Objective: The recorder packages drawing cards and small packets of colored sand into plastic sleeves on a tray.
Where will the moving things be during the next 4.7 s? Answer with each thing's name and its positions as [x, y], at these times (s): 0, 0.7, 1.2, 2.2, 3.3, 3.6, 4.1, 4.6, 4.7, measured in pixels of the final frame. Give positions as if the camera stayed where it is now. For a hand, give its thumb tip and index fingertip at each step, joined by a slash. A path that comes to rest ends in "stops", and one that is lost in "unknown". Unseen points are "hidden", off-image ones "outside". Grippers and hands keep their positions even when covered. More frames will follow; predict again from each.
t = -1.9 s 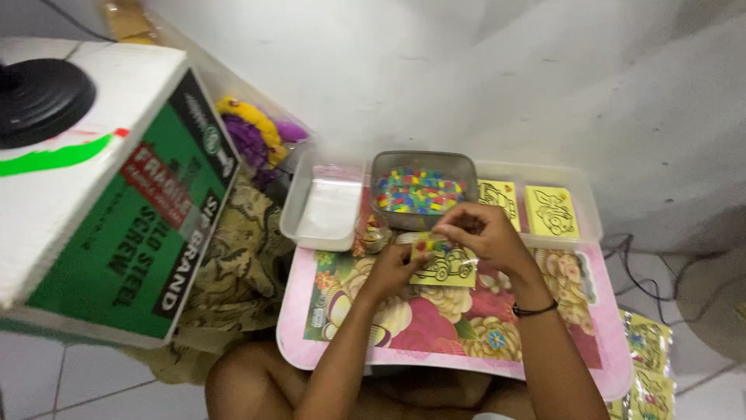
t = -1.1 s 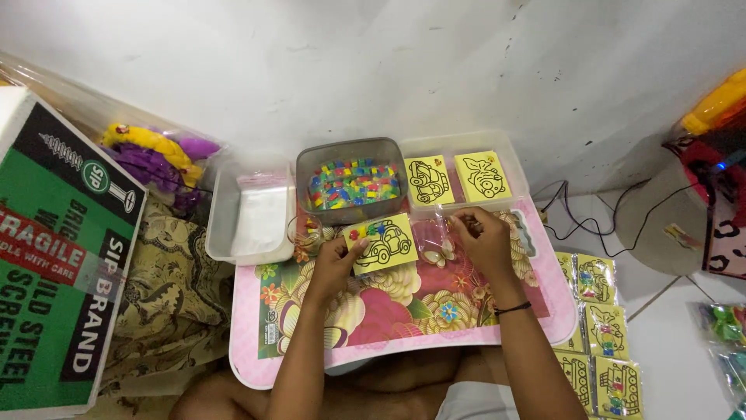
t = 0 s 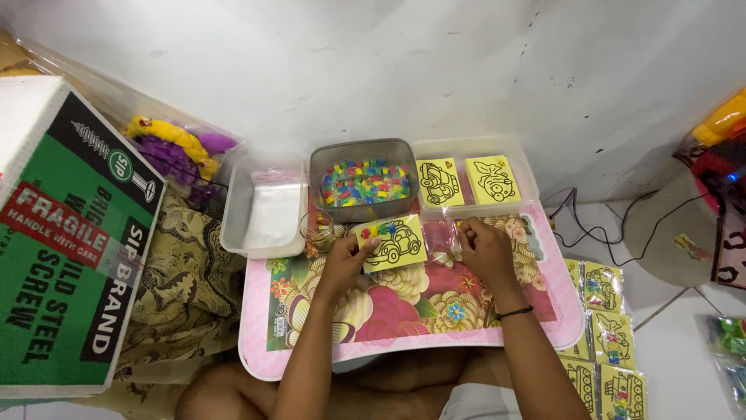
right hand: [459, 232]/[464, 231] [459, 231]/[463, 230] [463, 240]/[458, 232] [472, 221]/[481, 227] [461, 225]/[470, 230] [456, 231]/[456, 222] [456, 231]/[469, 215] [457, 225]/[464, 216] [453, 228]/[456, 221]

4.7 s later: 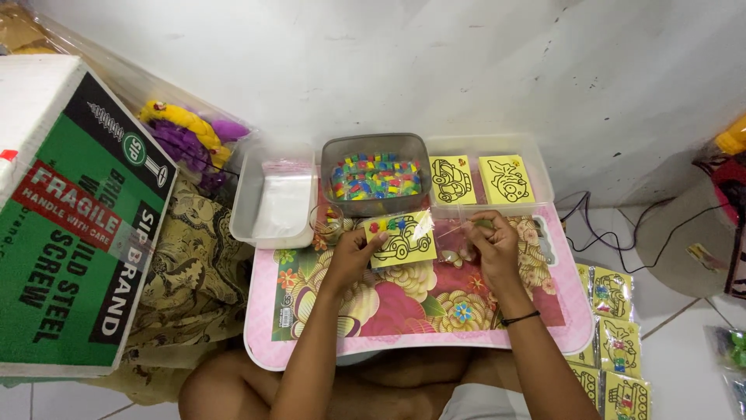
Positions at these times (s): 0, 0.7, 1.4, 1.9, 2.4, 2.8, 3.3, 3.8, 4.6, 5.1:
left hand: [385, 234]/[390, 243] [391, 243]/[389, 259] [398, 257]/[397, 252] [393, 252]/[392, 251] [394, 251]/[391, 253] [393, 251]/[391, 252] [393, 252]/[391, 253] [394, 253]/[393, 253] [390, 249]/[388, 252] [391, 248]/[390, 248]
right hand: [468, 227]/[471, 220] [437, 252]/[436, 248] [430, 254]/[432, 254] [432, 252]/[431, 244] [445, 246]/[431, 238] [457, 243]/[424, 251] [461, 241]/[419, 246] [465, 237]/[429, 226] [474, 236]/[447, 243] [453, 243]/[454, 247]

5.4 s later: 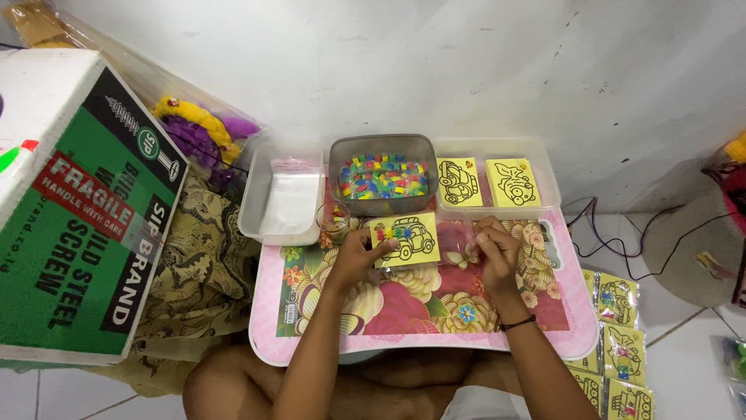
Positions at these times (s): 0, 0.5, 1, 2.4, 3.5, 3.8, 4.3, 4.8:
yellow car drawing card in a clear sleeve with sand packets: [404, 240] [407, 241] [409, 234] [432, 232] [434, 233] [438, 235] [438, 243] [440, 248]
left hand: [396, 243]/[397, 241] [399, 244]/[400, 242] [400, 241]/[403, 245] [434, 253]/[416, 205] [442, 257]/[418, 206] [443, 253]/[423, 209] [417, 236]/[403, 205] [410, 229]/[406, 209]
right hand: [479, 237]/[478, 249] [478, 234]/[474, 251] [455, 257]/[446, 260] [461, 236]/[455, 241] [453, 243]/[453, 236] [455, 241]/[471, 203] [456, 243]/[471, 202] [457, 244]/[461, 208]

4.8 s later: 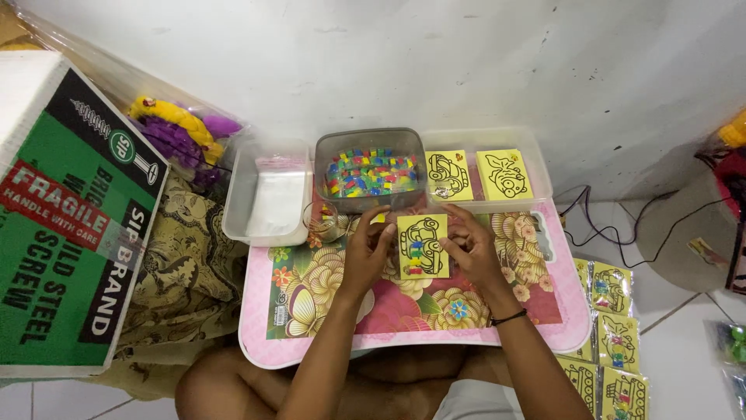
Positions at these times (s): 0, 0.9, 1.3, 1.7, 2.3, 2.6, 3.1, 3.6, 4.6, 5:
left hand: [393, 228]/[388, 208] [393, 230]/[393, 220] [394, 228]/[388, 229] [394, 229]/[392, 230] [394, 229]/[389, 235] [386, 222]/[388, 225] [391, 226]/[390, 232] stops
right hand: [441, 242]/[444, 205] [439, 244]/[440, 224] [439, 242]/[443, 228] [444, 234]/[444, 242] [445, 231]/[446, 241] [446, 229]/[446, 239] [445, 231]/[445, 242] [447, 229]/[448, 240] [442, 235]/[442, 235] [442, 232]/[442, 232]

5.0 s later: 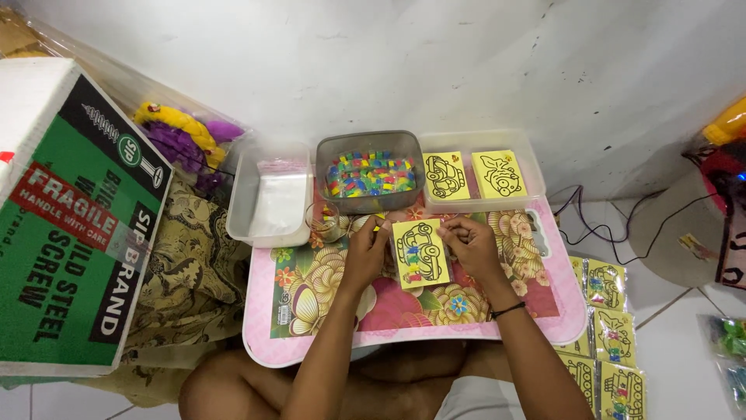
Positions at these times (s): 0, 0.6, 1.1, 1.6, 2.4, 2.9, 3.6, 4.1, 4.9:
yellow car drawing card in a clear sleeve with sand packets: [421, 253] [508, 249] [741, 322] outside outside outside stops
left hand: [387, 222]/[390, 232] [389, 227]/[390, 237] [416, 231]/[413, 242] [404, 235]/[400, 244] stops
right hand: [441, 231]/[440, 231] [506, 232]/[505, 231] [711, 326]/[706, 329] [739, 407]/[730, 410] [612, 418]/[621, 419] outside/[588, 397] outside/[583, 399] outside/[634, 404] outside/[629, 409]

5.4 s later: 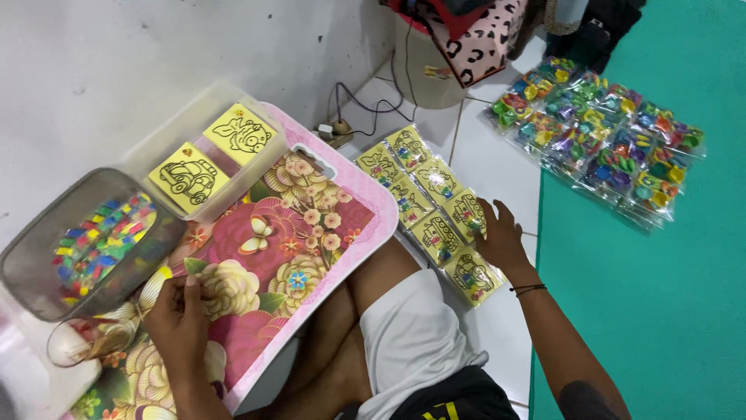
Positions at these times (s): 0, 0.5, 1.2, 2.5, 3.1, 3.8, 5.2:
empty clear plastic sleeve: hidden hidden hidden [46, 345] outside [195, 277] [225, 270]
left hand: [191, 278]/[200, 282] [196, 276]/[207, 284] [171, 292]/[196, 294] [93, 341]/[71, 338] outside [169, 341]/[190, 301] [187, 278]/[200, 286]
right hand: [476, 236]/[481, 202] [367, 197]/[357, 157] [199, 271]/[208, 263] [205, 255]/[226, 246] [214, 249]/[230, 245] [230, 215]/[226, 246] [235, 217]/[238, 221]

